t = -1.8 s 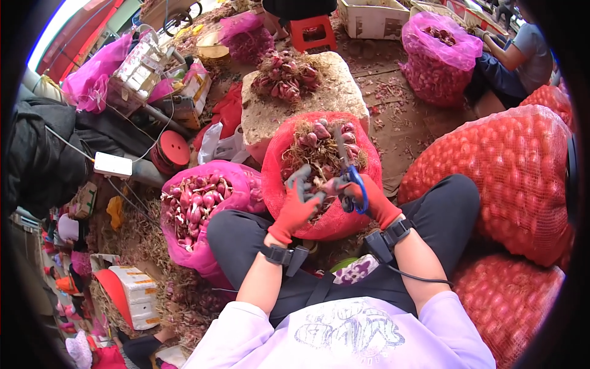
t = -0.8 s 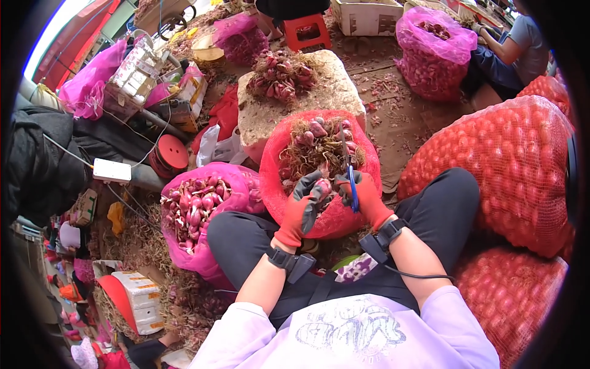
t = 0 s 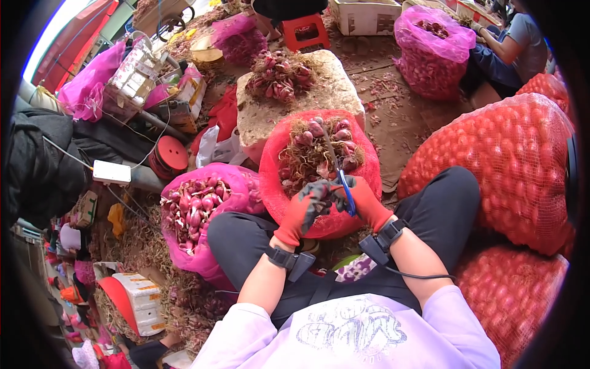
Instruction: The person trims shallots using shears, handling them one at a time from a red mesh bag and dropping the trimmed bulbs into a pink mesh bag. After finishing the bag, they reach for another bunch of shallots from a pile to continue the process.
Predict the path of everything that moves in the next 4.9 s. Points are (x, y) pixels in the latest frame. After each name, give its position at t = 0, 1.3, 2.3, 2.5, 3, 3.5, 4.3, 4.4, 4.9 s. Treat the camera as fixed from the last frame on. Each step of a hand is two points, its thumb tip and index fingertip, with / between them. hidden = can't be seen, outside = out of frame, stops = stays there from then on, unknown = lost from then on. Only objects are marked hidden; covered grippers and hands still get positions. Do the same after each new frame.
blue-handled shears: (338, 169) (345, 160) (357, 200) (357, 195) (365, 218) (382, 145) (345, 169) (344, 172) (338, 175)
bunch of shallots with dry stalks: (318, 145) (318, 145) (318, 145) (318, 145) (318, 145) (352, 142) (328, 145) stops
shallot bulb: (324, 191) (182, 203) hidden hidden hidden hidden hidden hidden hidden
left hand: (314, 183)/(326, 183) (179, 200)/(172, 190) (348, 229)/(351, 213) (322, 226)/(322, 217) (298, 197)/(289, 188) (324, 143)/(320, 113) (314, 169)/(299, 160) (314, 167)/(299, 159) (309, 168)/(305, 164)
right hand: (333, 184)/(331, 185) (340, 174)/(355, 172) (357, 202)/(367, 193) (364, 201)/(376, 194) (373, 218)/(377, 208) (389, 157)/(402, 151) (346, 170)/(345, 187) (348, 171)/(347, 195) (344, 173)/(339, 187)

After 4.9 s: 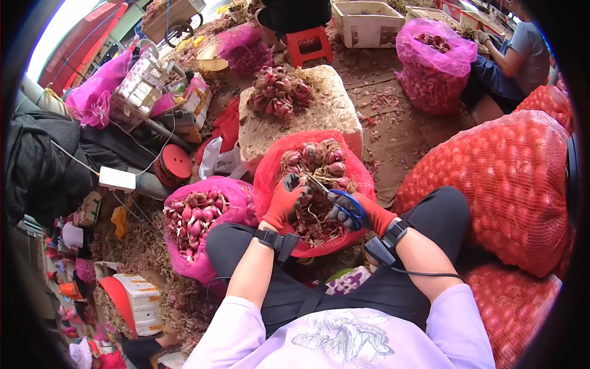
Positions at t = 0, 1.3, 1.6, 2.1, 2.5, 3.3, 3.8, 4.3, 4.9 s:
blue-handled shears: (329, 194) (325, 197) (323, 185) (338, 163) (338, 139) (319, 185) (331, 199) (331, 212) (330, 211)
shallot bulb: (301, 186) (283, 192) (301, 204) (296, 195) (297, 195) (308, 198) (287, 196) (298, 203) (305, 206)
shallot bulb: hidden (292, 189) (312, 203) (320, 181) (315, 169) hidden hidden hidden hidden
left hand: (303, 185)/(300, 180) (283, 195)/(285, 188) (297, 204)/(304, 194) (285, 191)/(303, 192) (282, 194)/(291, 188) (300, 195)/(308, 197) (278, 188)/(287, 192) (293, 193)/(302, 197) (296, 198)/(301, 199)
right hand: (334, 192)/(330, 205) (325, 205)/(335, 214) (316, 205)/(315, 201) (320, 175)/(317, 178) (322, 156)/(327, 155) (318, 200)/(321, 199) (329, 220)/(343, 207) (329, 233)/(346, 213) (329, 224)/(347, 219)

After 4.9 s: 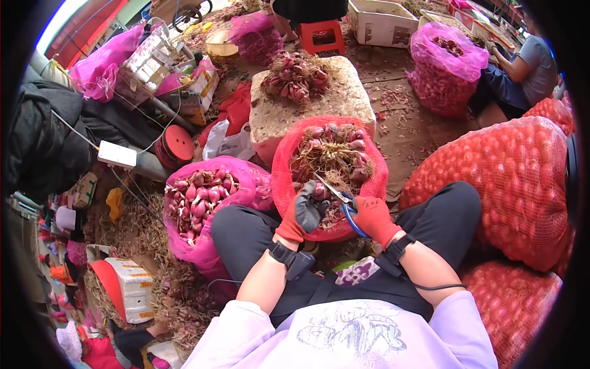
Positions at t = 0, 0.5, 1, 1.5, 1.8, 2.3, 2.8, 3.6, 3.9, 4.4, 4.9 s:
blue-handled shears: (343, 198) (341, 196) (347, 194) (343, 196) (345, 194) (346, 198) (357, 168) (340, 181) (338, 180) (346, 173) (344, 175)
shallot bulb: (319, 191) (310, 182) (311, 178) (312, 181) (315, 181) (312, 178) (331, 189) (333, 192) (326, 191) (327, 182) (327, 188)
left hand: (310, 182)/(315, 184) (303, 180)/(304, 178) (309, 182)/(307, 173) (314, 186)/(307, 175) (317, 186)/(308, 172) (314, 186)/(306, 166) (334, 192)/(334, 179) (326, 191)/(333, 190) (321, 192)/(325, 186) (324, 196)/(322, 190) (323, 188)/(325, 178)
right hand: (342, 211)/(359, 208) (338, 211)/(357, 202) (342, 207)/(359, 203) (345, 206)/(357, 208) (341, 206)/(354, 208) (342, 206)/(358, 210) (347, 191)/(345, 188) (334, 202)/(341, 185) (329, 204)/(339, 183) (336, 189)/(337, 185) (338, 192)/(337, 186)

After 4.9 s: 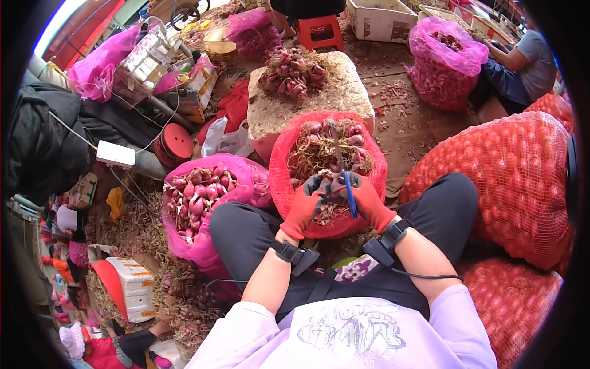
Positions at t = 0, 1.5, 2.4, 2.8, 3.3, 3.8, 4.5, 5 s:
blue-handled shears: (343, 171) (332, 172) (351, 167) (354, 168) (341, 180) (352, 175) (344, 178) (356, 164)
shallot bulb: (326, 184) (321, 180) (333, 181) (336, 188) (329, 194) (336, 191) (338, 195) (323, 196)
left hand: (323, 184)/(325, 174) (317, 178)/(321, 177) (329, 190)/(331, 180) (331, 187)/(335, 186) (323, 191)/(329, 192) (339, 202)/(340, 190) (337, 201)/(340, 201) (321, 191)/(326, 191)
right hand: (337, 188)/(337, 182) (332, 182)/(339, 175) (346, 179)/(342, 176) (348, 182)/(344, 185) (336, 195)/(336, 190) (344, 184)/(341, 186) (341, 189)/(341, 198) (349, 180)/(344, 175)

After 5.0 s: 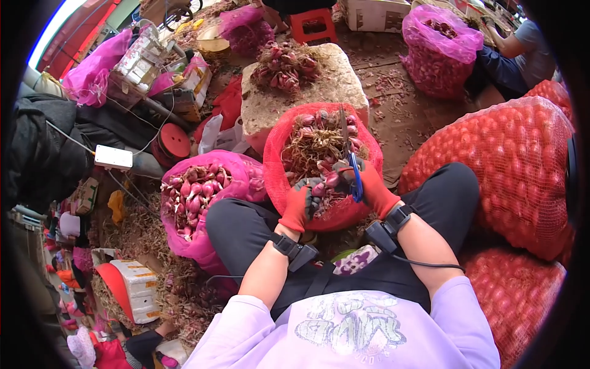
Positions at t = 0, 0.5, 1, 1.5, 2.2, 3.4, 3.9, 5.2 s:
blue-handled shears: (350, 155) (337, 172) (349, 162) (342, 163) (340, 161) (349, 165) (361, 155) (332, 179)
shallot bulb: (319, 189) (324, 179) (329, 182) (323, 178) (317, 176) (327, 178) (326, 172) (307, 175)
small shallot bulb: (332, 180) (332, 186) (340, 190) (343, 197) (322, 193) hidden (324, 190) (308, 188)
left hand: (317, 184)/(322, 184) (310, 178)/(311, 170) (324, 174)/(331, 166) (314, 175)/(327, 177) (305, 168)/(322, 170) (329, 180)/(330, 168) (320, 175)/(323, 163) (300, 169)/(313, 172)
right hand: (344, 171)/(338, 167) (325, 186)/(325, 179) (341, 175)/(337, 172) (337, 176)/(333, 175) (333, 176)/(336, 162) (337, 177)/(338, 173) (349, 166)/(348, 165) (334, 199)/(353, 181)

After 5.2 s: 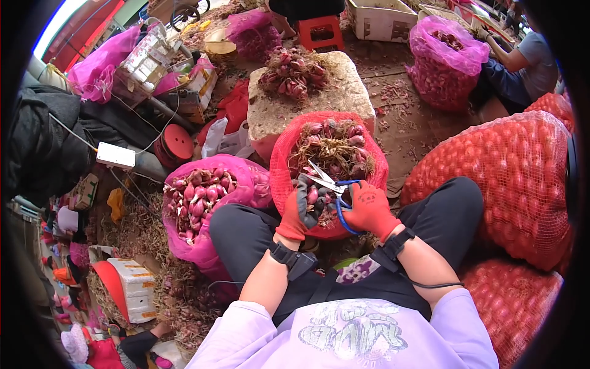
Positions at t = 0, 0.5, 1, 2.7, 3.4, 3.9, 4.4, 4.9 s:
blue-handled shears: (336, 188) (342, 187) (338, 188) (349, 178) (346, 175) (329, 188) (343, 183) (339, 186)
shallot bulb: (312, 184) (315, 177) (305, 174) (241, 184) (335, 186) (322, 194) (335, 198) (329, 198)
left hand: (306, 177)/(318, 181) (314, 178)/(318, 174) (305, 180)/(304, 167) (228, 178)/(248, 163) (323, 183)/(328, 171) (326, 193)/(327, 185) (323, 192)/(334, 191) (333, 198)/(339, 208)
right hand: (338, 208)/(357, 190) (340, 201)/(353, 199) (339, 201)/(352, 195) (346, 188)/(354, 187) (339, 190)/(340, 191) (340, 198)/(349, 192) (342, 199)/(344, 200) (343, 196)/(344, 189)

